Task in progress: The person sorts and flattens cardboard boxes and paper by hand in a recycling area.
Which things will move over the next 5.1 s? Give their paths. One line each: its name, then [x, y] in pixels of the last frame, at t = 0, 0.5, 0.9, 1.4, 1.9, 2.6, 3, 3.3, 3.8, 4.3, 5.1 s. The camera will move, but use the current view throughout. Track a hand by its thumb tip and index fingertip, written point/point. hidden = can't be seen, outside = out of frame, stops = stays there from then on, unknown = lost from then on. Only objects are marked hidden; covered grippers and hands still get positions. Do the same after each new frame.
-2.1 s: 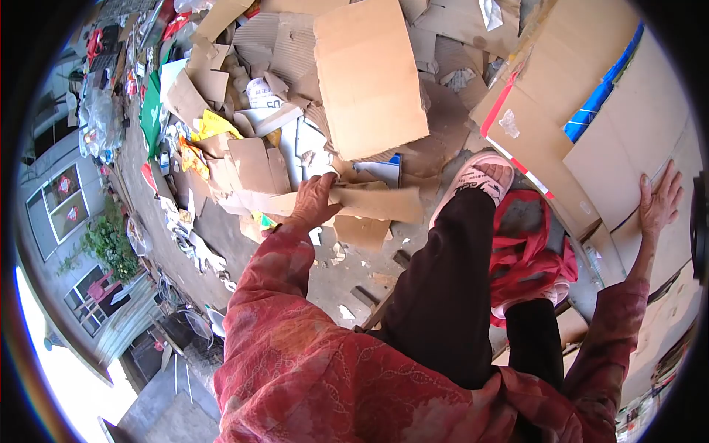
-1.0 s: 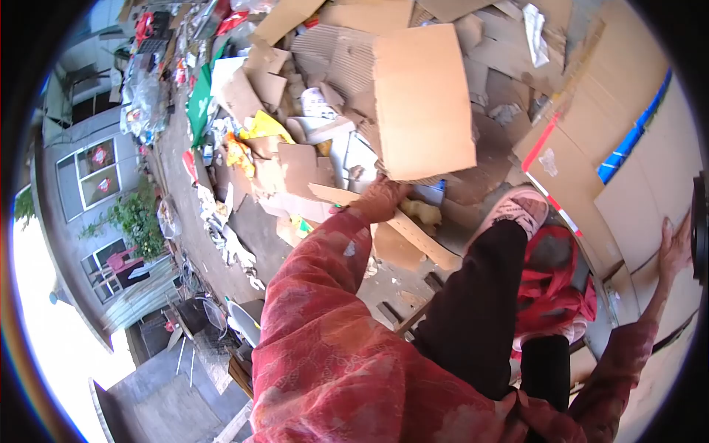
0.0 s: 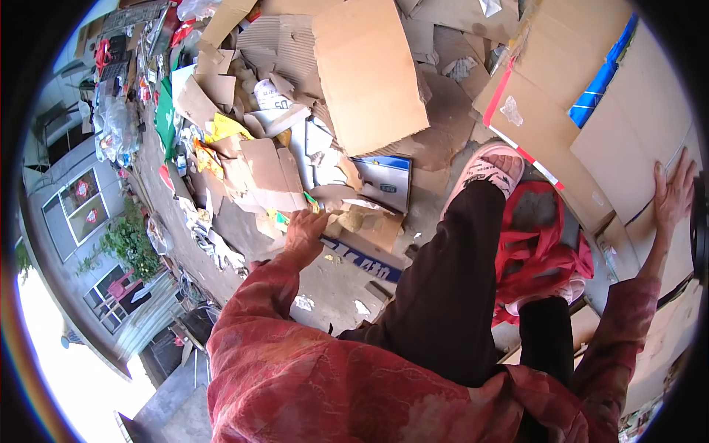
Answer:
long brown cardboard strip: [338, 248] [241, 228] hidden hidden [567, 407] [558, 417] [560, 409] [593, 401] [636, 398] hidden hidden
left hand: [317, 236]/[330, 217] [252, 246]/[255, 207] unknown

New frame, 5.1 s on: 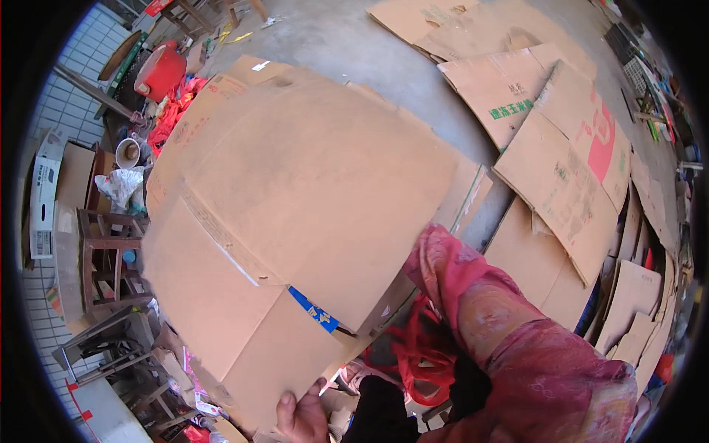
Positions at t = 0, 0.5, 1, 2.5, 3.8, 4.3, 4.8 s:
large flattened brown cardboard sheet: [294, 210] [300, 210] [305, 209] [278, 211] stops
blue and white milk carton with brown inside: hidden hidden hidden [363, 425] outside outside hidden
left hand: [285, 399]/[275, 374] [293, 372]/[291, 356] [299, 356]/[306, 351] [349, 436]/outside outside outside unknown
right hand: [358, 203]/[353, 189] [414, 245]/[411, 228] [285, 219]/[275, 176] [391, 330]/[379, 296] [581, 353]/[574, 306] outside outside

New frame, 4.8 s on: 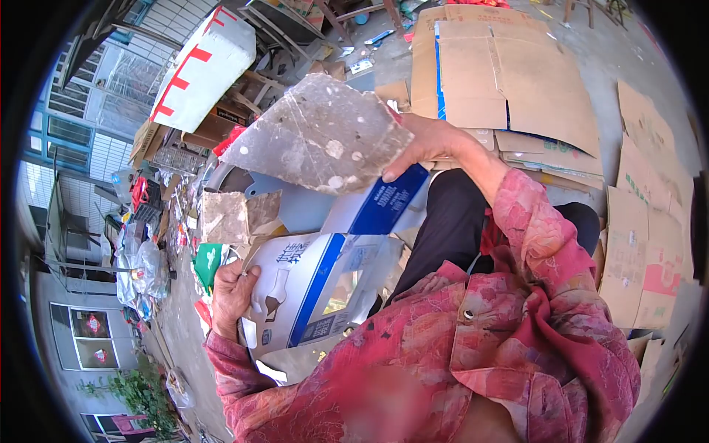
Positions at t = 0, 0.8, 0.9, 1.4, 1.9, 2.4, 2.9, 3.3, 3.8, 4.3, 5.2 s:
blue and white milk carton with brown inside: [321, 277] [312, 225] [312, 226] [291, 200] [316, 234] [317, 253] [293, 289] [284, 301] [300, 272] [236, 226] [282, 112]
red, brown and purple mini Oreo package: hidden hidden hidden [260, 201] [258, 217] [273, 208] [283, 218] [322, 237] [389, 116] [422, 101] [360, 169]
flattened yellow package with white inside: hidden hidden hidden [276, 173] [309, 182] [358, 115] [393, 185] hidden hidden hidden hidden
stained grey cardboard scrap: [321, 135] [281, 163] [277, 163] [216, 190] [213, 205] [195, 186] [221, 138] [303, 113] hidden hidden hidden
left hand: [257, 269]/[262, 264] [254, 228]/[255, 222] [255, 226]/[256, 220] [312, 225]/[318, 199] [279, 218]/[297, 200] [241, 235]/[242, 223] [234, 237]/[235, 218] [243, 228]/[252, 207] [243, 252]/[242, 219] [173, 208]/[173, 186] [117, 154]/[108, 107]
right hand: [391, 179]/[370, 124] [357, 152]/[373, 143] [357, 153]/[373, 142] [323, 206]/[334, 202] [331, 239]/[323, 217] [403, 111]/[402, 113] [339, 168]/[337, 122] [348, 210]/[336, 206] [438, 106]/[428, 102] [469, 100]/[462, 95] [395, 161]/[389, 161]

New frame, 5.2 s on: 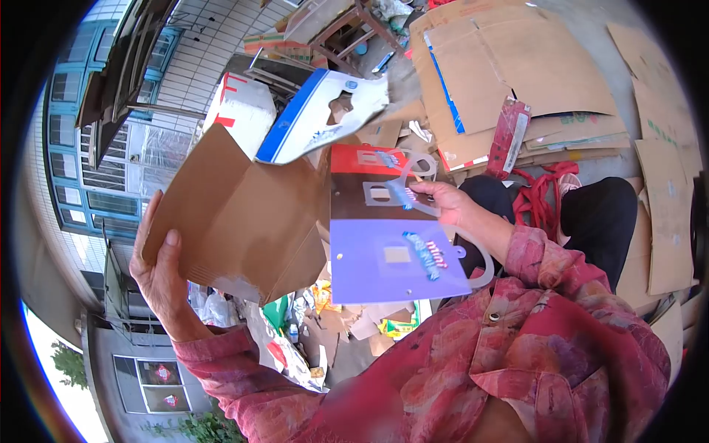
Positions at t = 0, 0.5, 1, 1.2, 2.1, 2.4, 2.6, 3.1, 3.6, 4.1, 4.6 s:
blue and white milk carton with brown inside: [266, 194] [296, 139] [315, 144] [319, 153] [410, 213] [399, 196] [339, 188] [298, 155] [286, 169] [366, 242] [435, 138]
red, brown and purple mini Oreo package: [382, 199] [374, 212] [366, 197] [378, 194] [614, 61] [539, 74] [446, 102] [416, 129] [419, 157] [411, 162] [514, 69]
left hand: [174, 230]/[156, 197] [170, 216]/[145, 189] [189, 222]/[164, 188] [187, 217]/[167, 181] [199, 221]/[200, 214] [174, 188]/[178, 181] [124, 138]/[120, 129] [161, 139]/[160, 136] [169, 144]/[175, 120] [281, 166]/[299, 138] [426, 147]/[450, 126]
right hand: [411, 184]/[406, 185] [427, 165]/[419, 161] [442, 134]/[433, 129] [457, 127]/[445, 120] [647, 74]/[638, 68] [593, 39]/[567, 12] [507, 38]/[485, 28] [460, 89]/[457, 89] [462, 97]/[463, 90] [459, 67]/[467, 55] outside

